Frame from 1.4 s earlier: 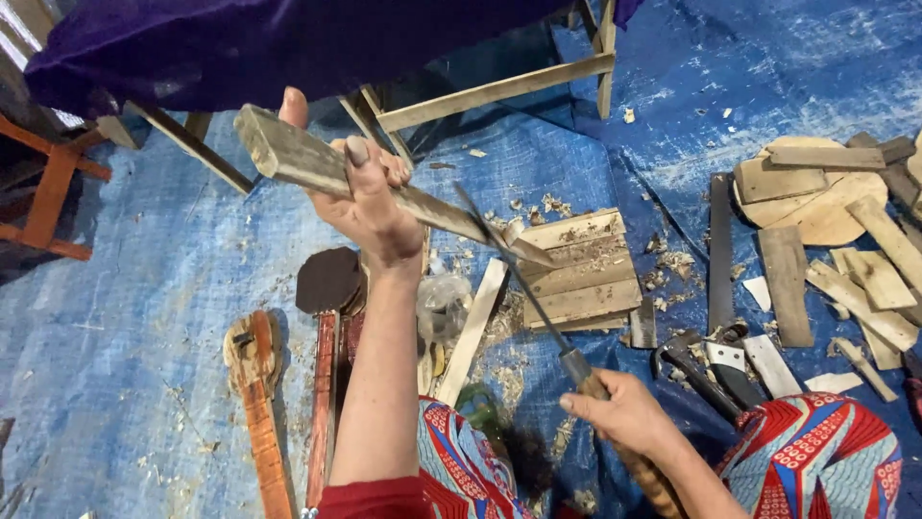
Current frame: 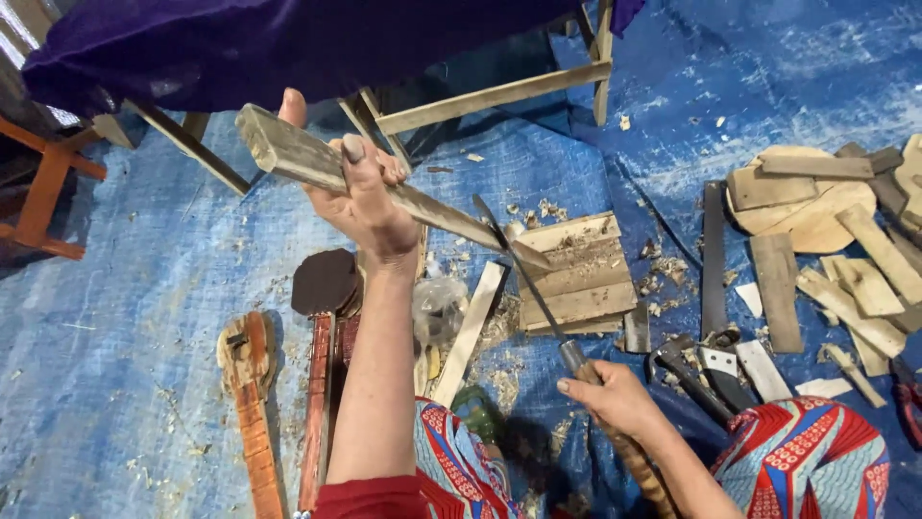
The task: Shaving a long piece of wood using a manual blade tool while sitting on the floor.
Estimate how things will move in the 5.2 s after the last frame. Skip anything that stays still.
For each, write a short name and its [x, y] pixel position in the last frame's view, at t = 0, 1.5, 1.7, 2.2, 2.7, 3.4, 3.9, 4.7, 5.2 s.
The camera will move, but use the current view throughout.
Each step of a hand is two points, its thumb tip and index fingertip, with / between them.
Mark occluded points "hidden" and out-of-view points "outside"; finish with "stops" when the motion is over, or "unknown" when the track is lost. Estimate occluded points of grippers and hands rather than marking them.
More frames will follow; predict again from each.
right hand: [562, 386]/[584, 397] [561, 404]/[582, 411] [561, 389]/[583, 399] [562, 392]/[580, 399] [561, 400]/[584, 409] [563, 388]/[587, 397] [559, 401]/[587, 408] [562, 390]/[588, 399] [557, 407]/[583, 413]

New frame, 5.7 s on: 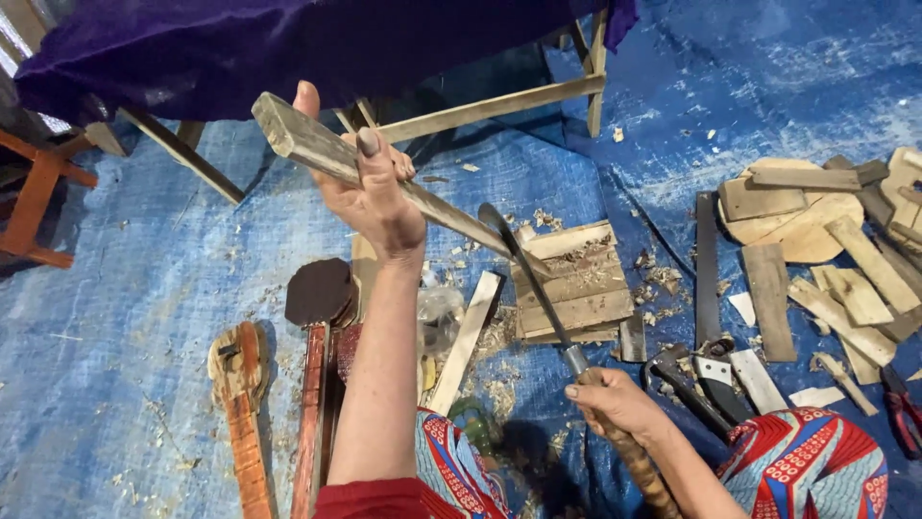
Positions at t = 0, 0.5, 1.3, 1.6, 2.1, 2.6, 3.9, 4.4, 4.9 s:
long wooden slat: [415, 199] [415, 192] [414, 188] [408, 189] [403, 182] [393, 184] [407, 189] stops
left hand: [366, 134]/[299, 94] [367, 131]/[296, 87] [368, 125]/[288, 83] [359, 125]/[285, 81] [363, 127]/[328, 98] [351, 125]/[274, 85] [369, 136]/[318, 102] [368, 132]/[320, 101] [360, 127]/[326, 100]

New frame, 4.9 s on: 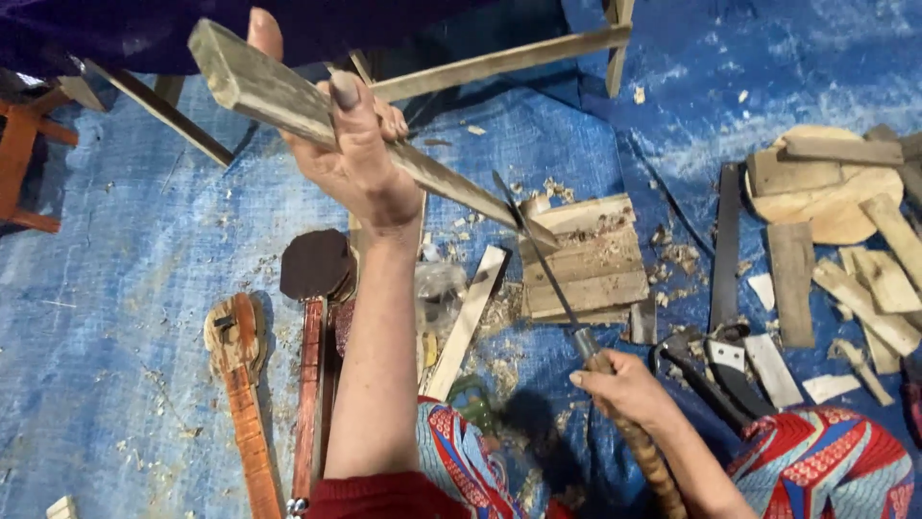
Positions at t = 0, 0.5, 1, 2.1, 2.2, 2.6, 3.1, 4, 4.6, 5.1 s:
left hand: [345, 91]/[303, 57] [348, 88]/[259, 45] [352, 90]/[266, 44] [345, 91]/[310, 68] [342, 84]/[260, 37] [362, 84]/[268, 39] [356, 85]/[265, 40] [349, 80]/[246, 33] [355, 85]/[255, 38] [373, 83]/[266, 39]

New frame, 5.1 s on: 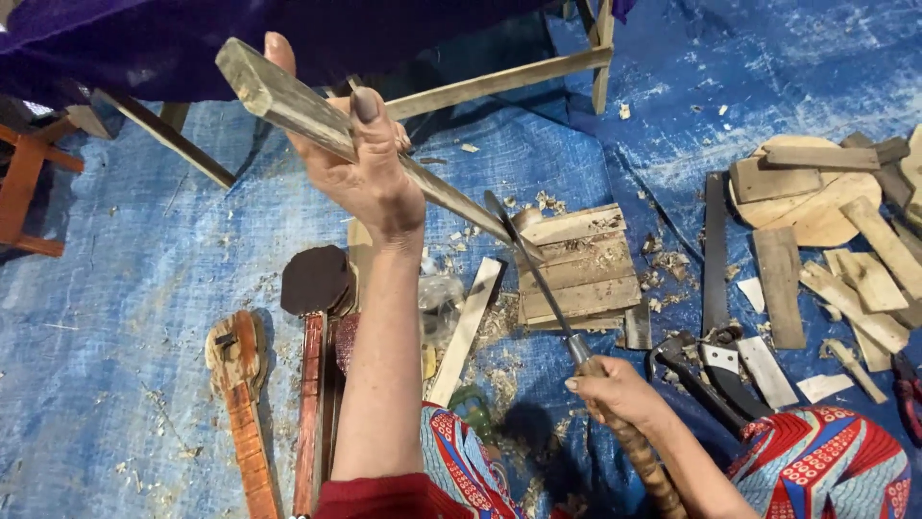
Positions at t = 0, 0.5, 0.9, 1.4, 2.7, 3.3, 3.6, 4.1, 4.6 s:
left hand: [366, 98]/[265, 59] [357, 91]/[254, 48] [381, 103]/[317, 79] [365, 103]/[271, 58] [377, 105]/[312, 67] [386, 103]/[373, 95] [384, 103]/[328, 65] [403, 105]/[325, 59] [394, 106]/[297, 62]

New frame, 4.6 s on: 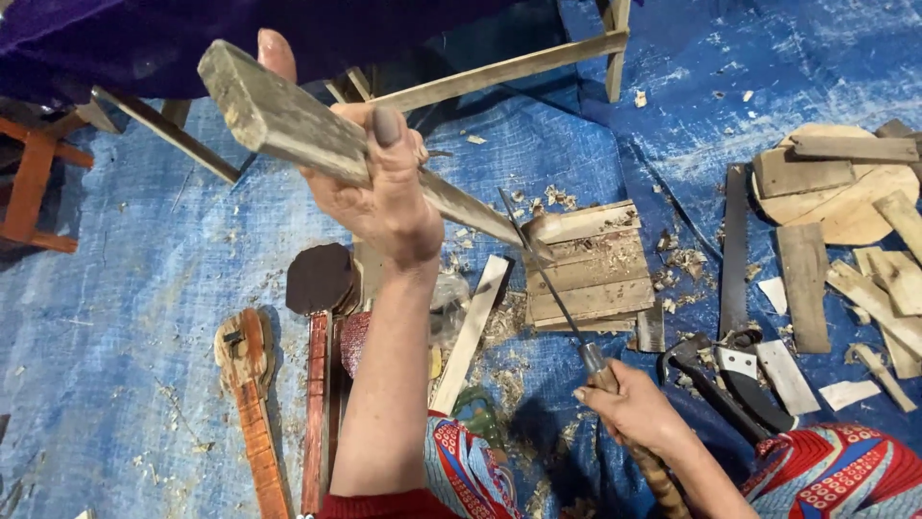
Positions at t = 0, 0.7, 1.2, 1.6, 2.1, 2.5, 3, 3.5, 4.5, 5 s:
left hand: [386, 114]/[278, 66] [378, 107]/[251, 54] [417, 117]/[324, 71] [407, 114]/[284, 59] [402, 108]/[345, 71] [391, 112]/[343, 89] [379, 108]/[276, 60] [375, 107]/[277, 58] [370, 106]/[253, 58] [394, 107]/[288, 56]

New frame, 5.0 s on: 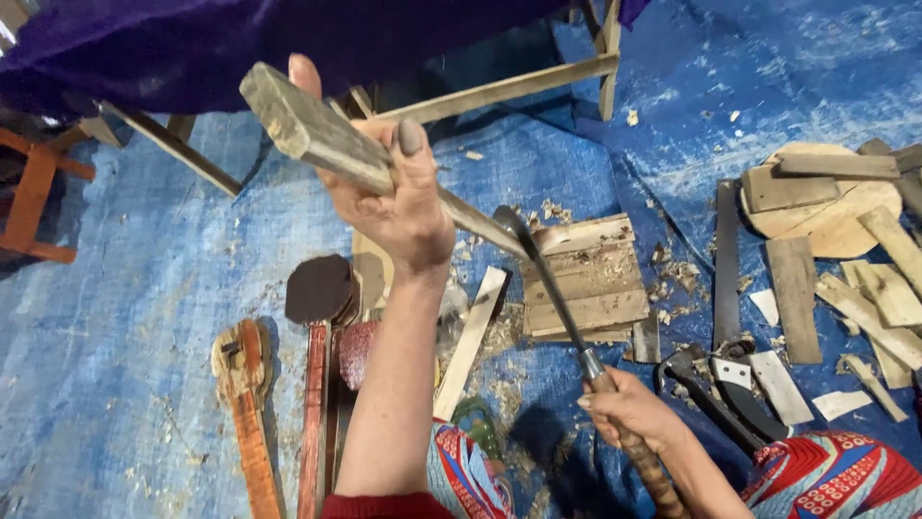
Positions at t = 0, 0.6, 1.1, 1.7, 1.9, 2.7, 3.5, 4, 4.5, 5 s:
long wooden slat: [418, 187] [418, 186] [420, 194] [410, 182] [411, 186] [413, 192] [405, 208] [410, 218] [395, 242] [432, 243]
hooked knife with wooden handle: [586, 356] [582, 360] [587, 362] [579, 359] [586, 360] [599, 368] [588, 367] [595, 377] [538, 361] [519, 376]
left hand: [409, 132]/[316, 88] [424, 137]/[329, 90] [418, 140]/[307, 94] [411, 134]/[344, 100] [408, 134]/[328, 94] [409, 136]/[321, 92] [337, 156]/[298, 133] [325, 159]/[321, 137] [178, 199]/[186, 133] [219, 209]/[260, 168]
right hand: [585, 406]/[592, 398] [586, 421]/[591, 416] [583, 411]/[594, 405] [583, 419]/[589, 408] [582, 407]/[594, 404] [594, 401]/[601, 405] [582, 406]/[588, 397] [582, 381]/[589, 387] [546, 424]/[548, 400] [541, 458]/[538, 422]

